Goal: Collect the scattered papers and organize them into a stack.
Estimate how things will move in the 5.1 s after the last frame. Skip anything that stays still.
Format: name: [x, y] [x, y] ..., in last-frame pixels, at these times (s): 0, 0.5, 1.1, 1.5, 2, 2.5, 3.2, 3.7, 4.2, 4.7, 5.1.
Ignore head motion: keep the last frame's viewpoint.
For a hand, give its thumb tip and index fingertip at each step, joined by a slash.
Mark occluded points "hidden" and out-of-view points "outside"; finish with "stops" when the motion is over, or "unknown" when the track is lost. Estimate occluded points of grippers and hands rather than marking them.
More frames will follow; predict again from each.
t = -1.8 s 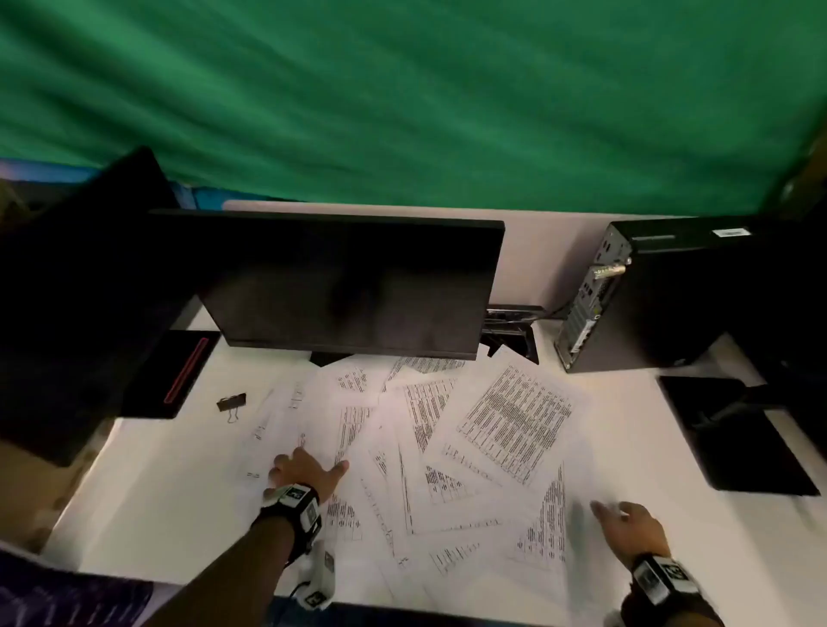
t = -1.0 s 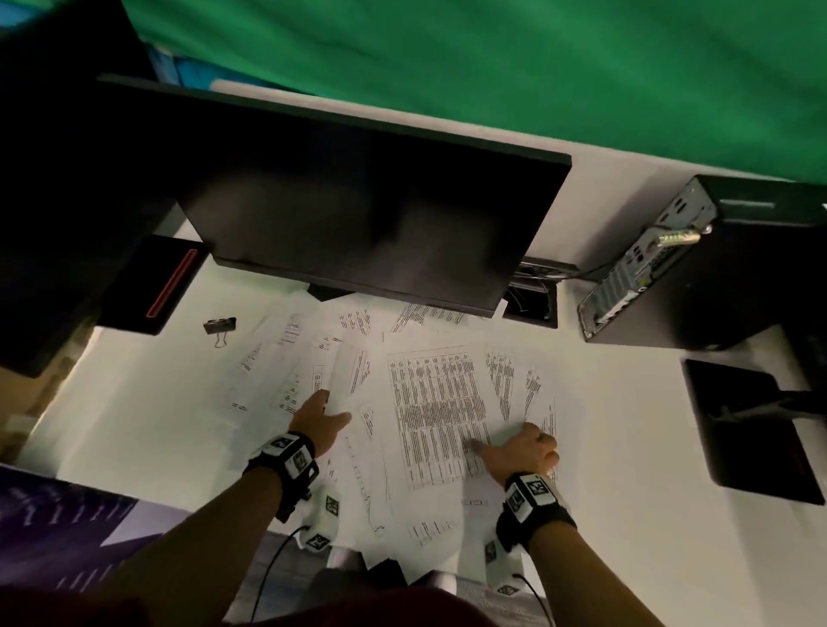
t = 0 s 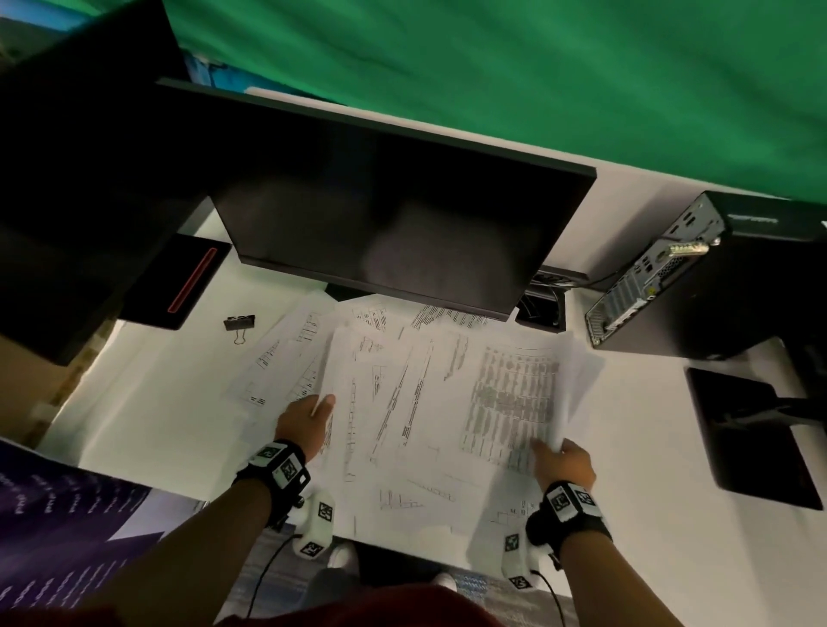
printed white paper sheets: [437, 420] [440, 419] [442, 415] [472, 458] [457, 447] [448, 410] [460, 450] [478, 430] [478, 383] [445, 404] [395, 432]
left hand: [330, 396]/[322, 425] [269, 342]/[268, 330] [345, 364]/[330, 374] [414, 478]/[409, 433] [347, 398]/[339, 372] [352, 376]/[349, 369] [372, 426]/[378, 411] [403, 425]/[389, 396] [410, 395]/[404, 367] [387, 396]/[382, 399] [326, 425]/[311, 432]
right hand: [535, 442]/[539, 451] [531, 471]/[553, 473] [526, 497]/[535, 487] [501, 481]/[518, 476] [539, 504]/[547, 499] [534, 501]/[547, 492] [543, 519]/[534, 502] [536, 493]/[526, 460] [514, 433]/[522, 414] [494, 431]/[499, 441] [483, 460]/[513, 454]

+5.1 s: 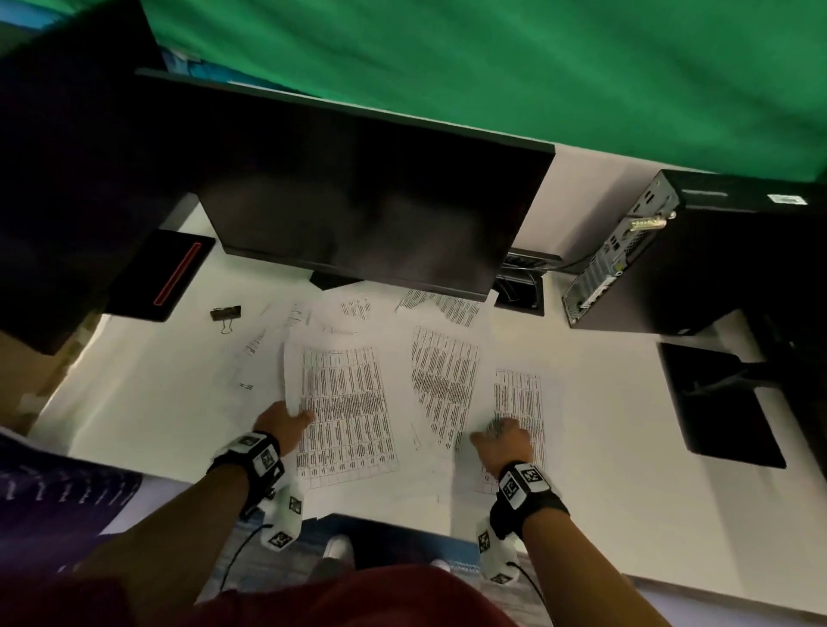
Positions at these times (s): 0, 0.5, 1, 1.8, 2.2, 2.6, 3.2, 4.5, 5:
printed white paper sheets: [381, 411] [384, 417] [413, 419] [420, 399] [395, 424] [390, 425] [403, 426] [396, 425] [395, 423]
left hand: [314, 406]/[300, 414] [313, 414]/[307, 409] [312, 414]/[307, 408] [316, 394]/[313, 400] [307, 411]/[306, 408] [312, 416]/[307, 410] [304, 410]/[303, 410] [304, 416]/[302, 406] [295, 422]/[300, 416]
right hand: [467, 434]/[496, 429] [453, 419]/[460, 424] [534, 464]/[531, 458] [515, 442]/[511, 437] [485, 455]/[481, 452] [441, 451]/[451, 448] [488, 455]/[496, 444] [454, 471]/[469, 465] [454, 459]/[462, 454]

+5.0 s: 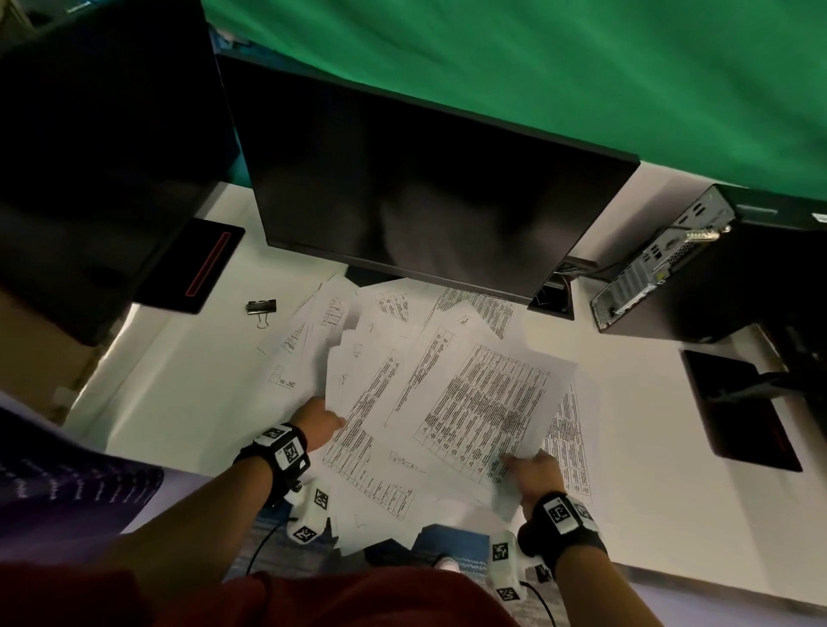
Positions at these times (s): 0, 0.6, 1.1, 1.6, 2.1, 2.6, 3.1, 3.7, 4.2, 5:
printed white paper sheets: [442, 424] [433, 428] [446, 383] [471, 373] [468, 368] [480, 368] [525, 449] [509, 447] [500, 445] [492, 445]
left hand: [342, 421]/[345, 414] [373, 423]/[363, 402] [372, 387]/[373, 364] [398, 380]/[386, 385] [410, 368]/[410, 358] [424, 386]/[417, 374] [384, 399]/[364, 363] [393, 403]/[375, 376] [402, 385]/[375, 381] [387, 401]/[373, 393]
right hand: [501, 460]/[508, 455] [467, 452]/[471, 471] [478, 438]/[490, 437] [497, 418]/[506, 404] [501, 402]/[502, 400] [508, 413]/[507, 411] [556, 487]/[560, 499] [545, 485]/[549, 494] [548, 485]/[549, 490] [549, 489]/[550, 486]

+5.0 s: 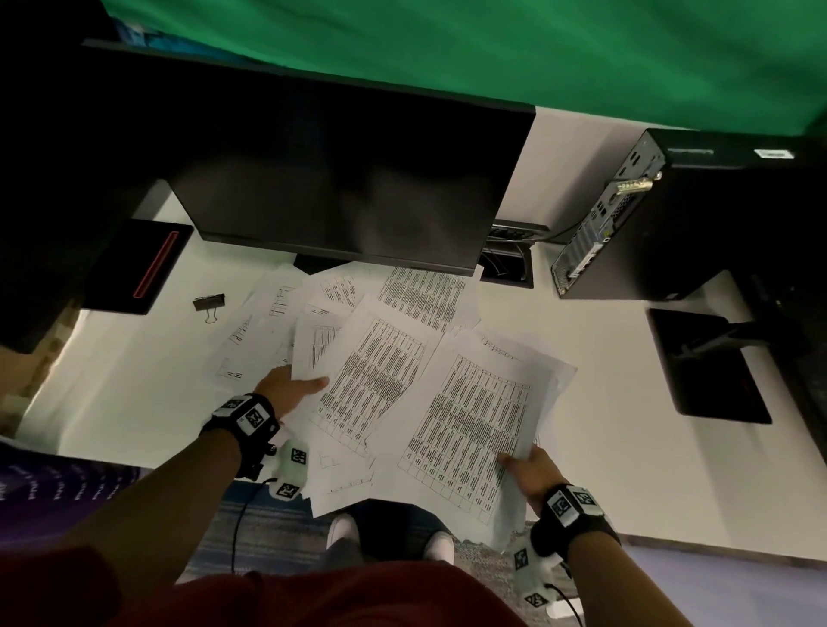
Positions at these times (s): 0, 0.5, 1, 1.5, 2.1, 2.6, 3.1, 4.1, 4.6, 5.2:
printed white paper sheets: [437, 420] [419, 365] [452, 413] [477, 400] [434, 339] [383, 392] [397, 402] [412, 383] [385, 388] [445, 410]
left hand: [326, 384]/[316, 378] [278, 280]/[283, 259] [367, 389]/[374, 358] [418, 389]/[406, 361] [387, 364]/[381, 353] [323, 393]/[323, 394] [330, 399]/[328, 403] [332, 403]/[324, 395] [338, 398]/[336, 368] [313, 382]/[260, 354]
right hand: [498, 459]/[499, 455] [498, 463]/[498, 454] [497, 430]/[499, 427] [520, 438]/[521, 412] [470, 388]/[477, 385] [528, 426]/[558, 425] [506, 410]/[549, 422] [476, 373]/[487, 391] [426, 394]/[448, 386] [486, 432]/[499, 442]

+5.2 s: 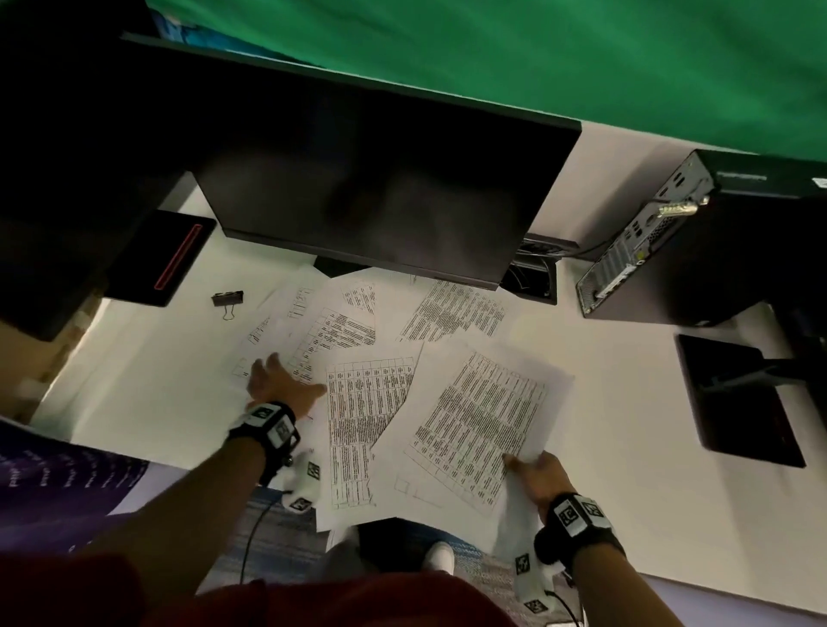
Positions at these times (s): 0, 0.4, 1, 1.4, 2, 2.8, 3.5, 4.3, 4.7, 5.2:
printed white paper sheets: [459, 427] [441, 426] [424, 421] [406, 405] [400, 388] [429, 455] [429, 434] [462, 448] [469, 445] [467, 334]
left hand: [326, 388]/[275, 355] [328, 410]/[297, 384] [282, 393]/[256, 371] [195, 319]/[188, 288] [264, 305]/[268, 276] [332, 389]/[320, 371] [327, 398]/[314, 372] [395, 431]/[393, 406] [394, 411]/[402, 404] [384, 334]/[384, 312]
right hand: [499, 453]/[512, 463] [498, 451]/[514, 459] [504, 452]/[515, 461] [502, 453]/[513, 459] [507, 456]/[520, 461] [487, 467]/[509, 455] [494, 466]/[506, 455] [503, 432]/[517, 447] [506, 472]/[507, 448] [499, 390]/[508, 363]

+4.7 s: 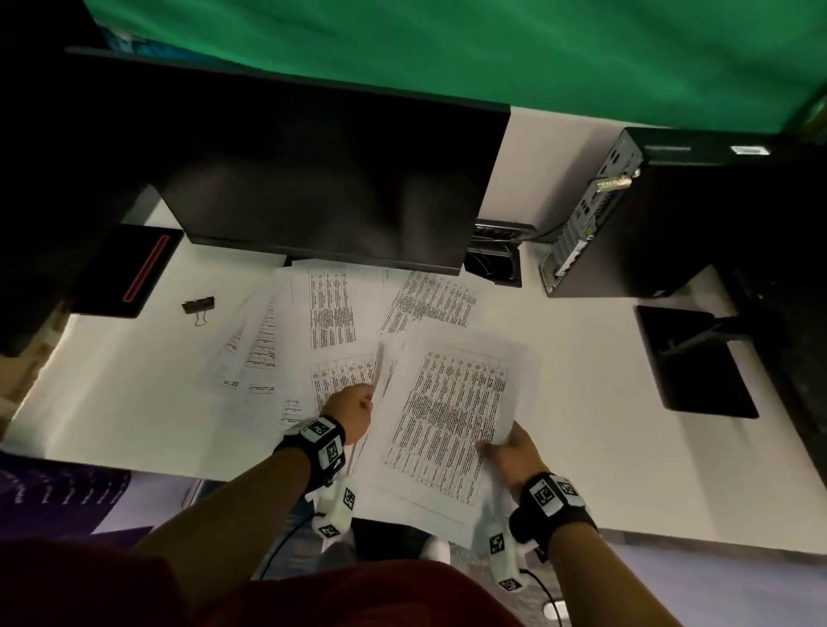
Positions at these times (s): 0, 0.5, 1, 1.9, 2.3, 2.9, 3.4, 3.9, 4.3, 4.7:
printed white paper sheets: [442, 424] [427, 314] [414, 345] [425, 423] [412, 419] [384, 383] [390, 399] [403, 413] [396, 432] [400, 447]
left hand: [368, 398]/[376, 391] [347, 320]/[346, 300] [346, 342]/[347, 329] [316, 385]/[287, 373] [308, 359]/[283, 345] [218, 280]/[212, 267] [318, 384]/[311, 358] [307, 386]/[305, 373] [334, 387]/[334, 369] [349, 413]/[354, 382]
right hand: [479, 445]/[478, 423] [463, 365]/[469, 339] [453, 374]/[454, 373] [479, 445]/[486, 442] [478, 445]/[484, 441] [476, 444]/[483, 442] [476, 439]/[476, 439] [469, 458]/[486, 436] [465, 455]/[488, 441] [479, 441]/[489, 439]

